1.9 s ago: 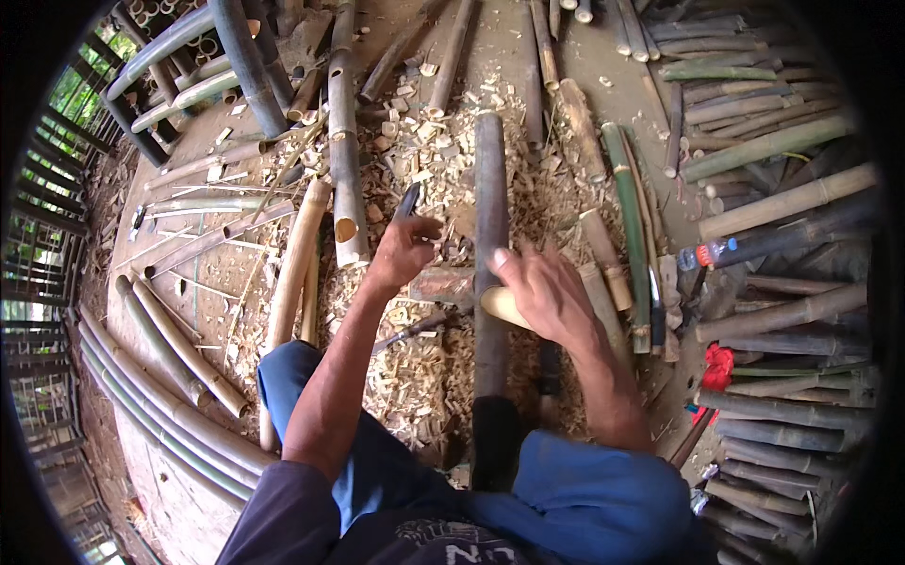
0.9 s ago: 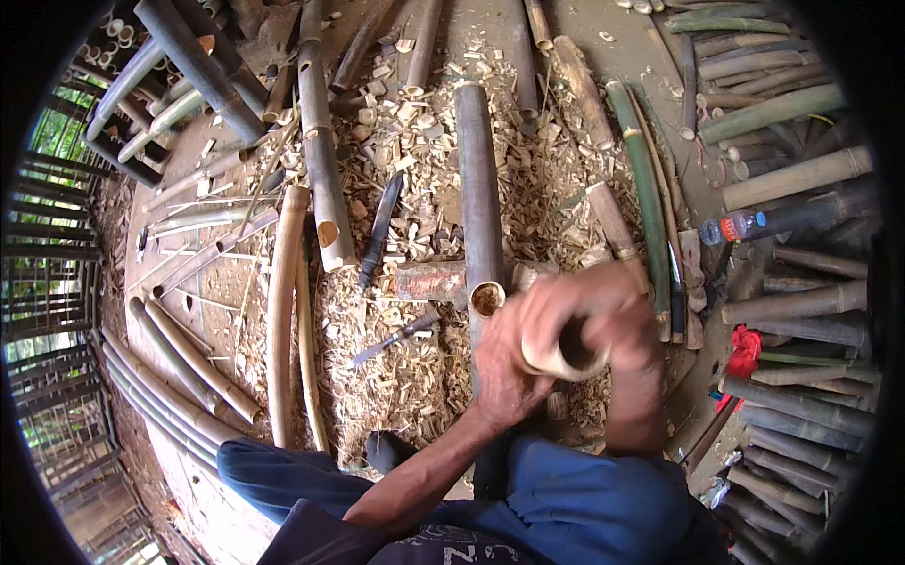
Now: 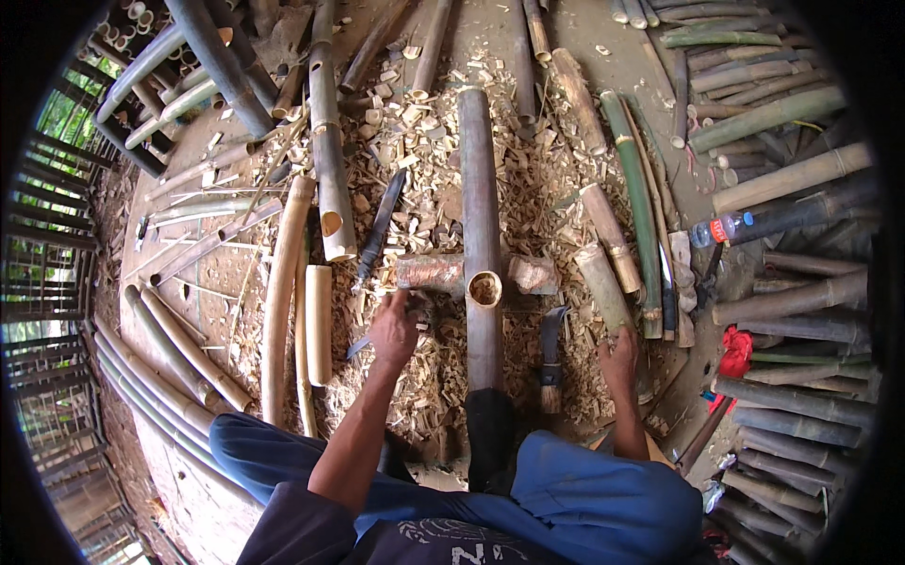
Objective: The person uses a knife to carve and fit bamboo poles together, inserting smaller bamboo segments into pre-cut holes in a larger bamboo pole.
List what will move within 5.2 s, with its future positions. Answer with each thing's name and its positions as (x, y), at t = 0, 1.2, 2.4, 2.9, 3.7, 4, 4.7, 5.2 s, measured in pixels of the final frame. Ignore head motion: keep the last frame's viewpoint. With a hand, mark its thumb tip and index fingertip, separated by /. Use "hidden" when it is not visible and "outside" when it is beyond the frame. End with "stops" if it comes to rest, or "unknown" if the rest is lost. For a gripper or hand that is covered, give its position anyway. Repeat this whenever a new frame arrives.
metal chisel: (390, 328) (553, 316) (522, 297) (519, 243) (551, 247) (552, 257) (525, 282) (425, 294)
thick bamboo mallet: (609, 305) (624, 358) (608, 281) (591, 306) (628, 317) (642, 309) (552, 268) (584, 283)
left hand: (418, 313)/(409, 298) (561, 340)/(562, 322) (526, 309)/(533, 289) (537, 245)/(536, 241) (568, 254)/(564, 252) (561, 268)/(560, 265) (533, 282)/(534, 280) (449, 251)/(458, 252)
right hand: (602, 340)/(613, 333) (612, 404)/(627, 370) (586, 380)/(641, 313) (567, 371)/(611, 318) (605, 358)/(635, 319) (620, 349)/(656, 305) (573, 350)/(607, 283) (587, 355)/(631, 278)

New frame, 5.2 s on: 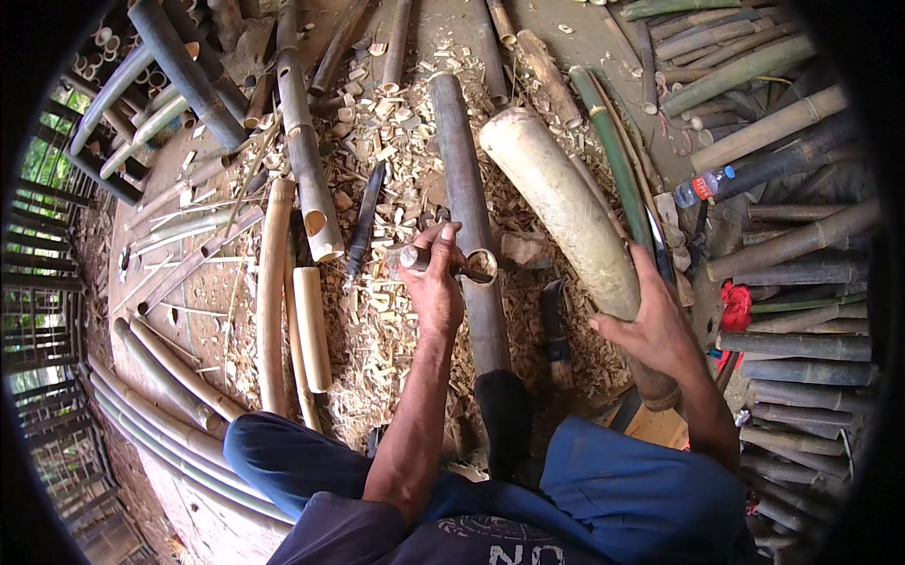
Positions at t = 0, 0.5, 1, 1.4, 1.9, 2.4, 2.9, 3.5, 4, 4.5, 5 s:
metal chisel: (434, 261) (424, 258) (416, 270) (418, 276) (407, 278) hidden hidden (416, 273) (427, 264) (438, 254) (453, 258)
thick bamboo mallet: (587, 247) (554, 219) (456, 207) (436, 218) (421, 226) (447, 254) (470, 245) (460, 220) (454, 233) (417, 156) (431, 133)
left hand: (447, 229)/(456, 231) (414, 222)/(428, 232) (428, 249)/(439, 247) (427, 259)/(432, 258) (426, 257)/(442, 250) (449, 241)/(454, 232) (457, 234)/(452, 227) (464, 254)/(469, 245) (471, 245)/(466, 226) (486, 238)/(495, 234) (500, 248)/(496, 224)
right hand: (601, 317)/(633, 235) (597, 299)/(612, 214) (551, 264)/(520, 163) (535, 266)/(490, 170) (527, 272)/(464, 174) (543, 284)/(474, 196) (565, 281)/(513, 195) (557, 273)/(505, 167) (547, 256)/(460, 170) (535, 251)/(468, 110) (550, 259)/(490, 119)

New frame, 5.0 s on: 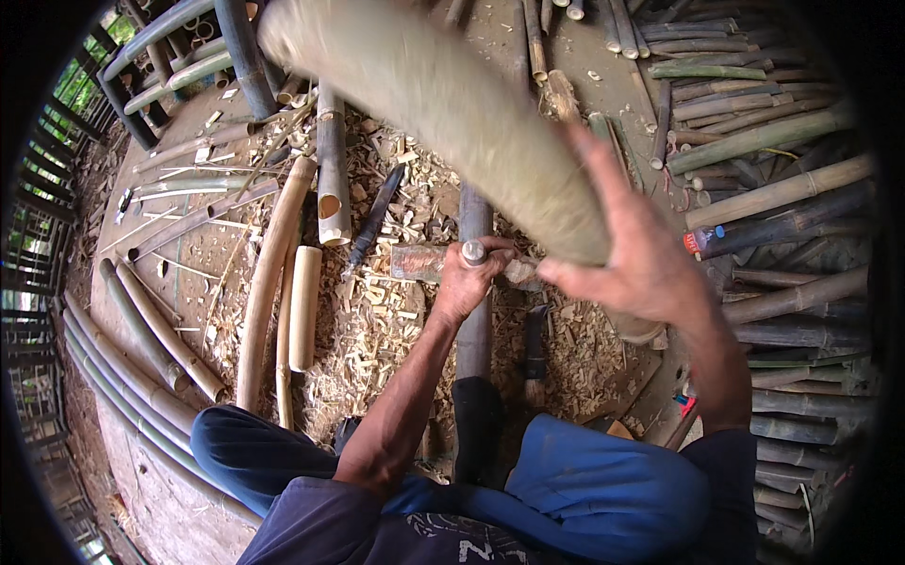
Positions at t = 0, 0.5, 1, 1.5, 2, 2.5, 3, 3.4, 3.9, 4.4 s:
metal chisel: (474, 256) (455, 249) (460, 221) (490, 248) (518, 275) (522, 267) (362, 323) stops
thick bamboo mallet: (488, 141) (533, 205) (516, 170) (509, 199) (597, 203) (601, 265) (576, 329) (576, 347) stops
left hand: (506, 262)/(506, 240) (485, 230)/(485, 240) (473, 186)/(474, 196) (525, 228)/(525, 224) (560, 283)/(549, 277) (560, 280)/(548, 282) (404, 288)/(391, 267) (435, 278)/(438, 243) (436, 275)/(442, 247) (392, 485)/(392, 477)
right hand: (560, 270)/(536, 142) (577, 287)/(578, 177) (560, 247)/(549, 145) (547, 267)/(538, 181) (606, 284)/(638, 185) (591, 327)/(615, 267) (567, 374)/(595, 346) (604, 422)/(602, 430) outside (528, 547)/(535, 547)

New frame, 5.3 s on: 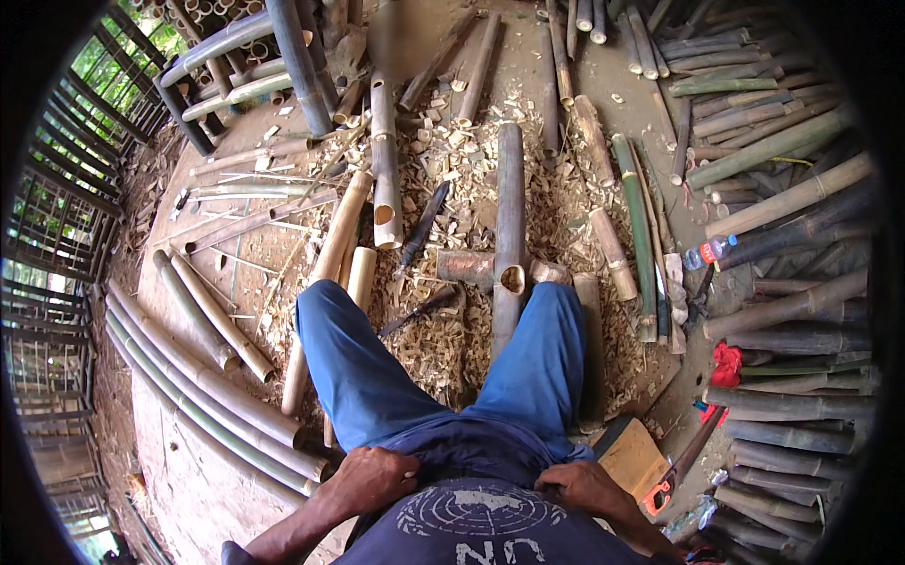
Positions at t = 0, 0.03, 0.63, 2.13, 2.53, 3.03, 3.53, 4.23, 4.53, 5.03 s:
left hand: (419, 477)/(411, 471) (417, 477)/(407, 473) (377, 502)/(385, 498) (520, 252)/(499, 251) (459, 285)/(474, 258) (461, 288)/(476, 257) (461, 293)/(470, 255) (462, 298)/(465, 257) stops
right hand: (536, 496)/(536, 481) (538, 495)/(538, 482) (504, 471)/(498, 466) (504, 463)/(519, 454) (480, 468)/(505, 452) (489, 414)/(535, 393) (468, 477)/(496, 464) (472, 483)/(503, 470) unknown

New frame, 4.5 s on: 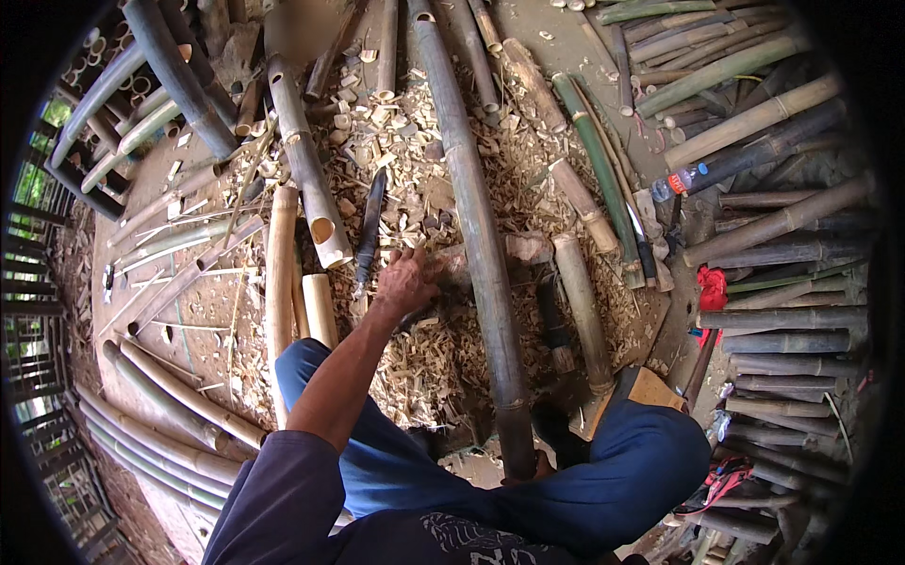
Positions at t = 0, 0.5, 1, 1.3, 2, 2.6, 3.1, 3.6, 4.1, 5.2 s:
long dark bamboo pole with a hole: hidden hidden hidden hidden hidden (474, 153) (467, 136) (480, 134) (483, 131) (518, 173)
left hand: (434, 293)/(423, 244) (437, 293)/(425, 252) (440, 291)/(428, 256) (437, 288)/(428, 247) (438, 281)/(429, 255) (434, 291)/(430, 259) (426, 295)/(436, 274) (427, 292)/(425, 257) (426, 293)/(421, 250) (373, 264)/(361, 252)

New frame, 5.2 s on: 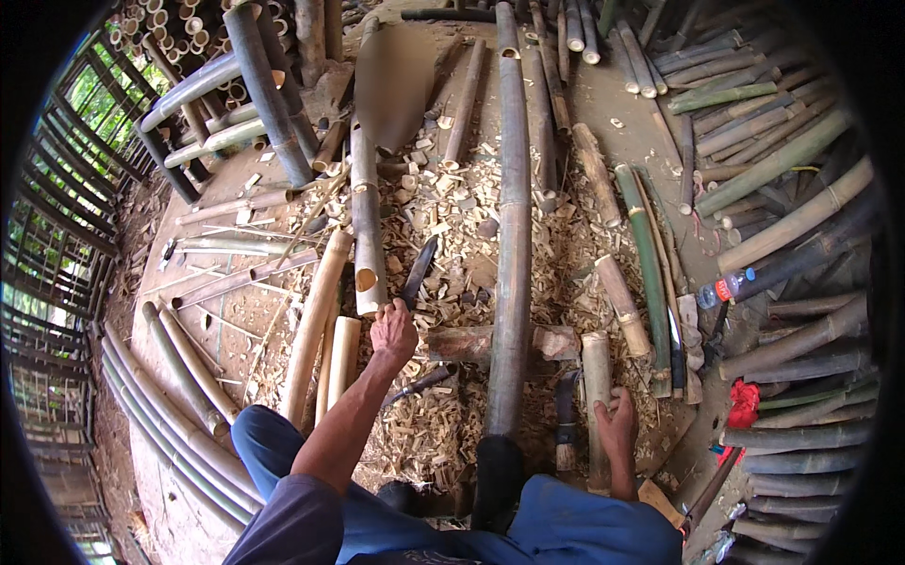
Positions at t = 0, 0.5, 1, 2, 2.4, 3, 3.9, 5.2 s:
long dark knife: (413, 282) (409, 306) (424, 268) (428, 295) (432, 311) (457, 314) (556, 324) (590, 351)
left hand: (406, 323)/(397, 308) (408, 321)/(405, 308) (419, 289)/(412, 306) (421, 314)/(417, 333) (422, 330)/(420, 349) (440, 328)/(433, 342) (510, 419)/(506, 378) (551, 420)/(544, 375)
right hand: (592, 405)/(610, 391) (584, 433)/(619, 409) (594, 439)/(623, 412) (560, 540)/(560, 537) (561, 536)/(561, 533) (570, 538)/(570, 536) (573, 347)/(575, 344) (584, 368)/(587, 343)

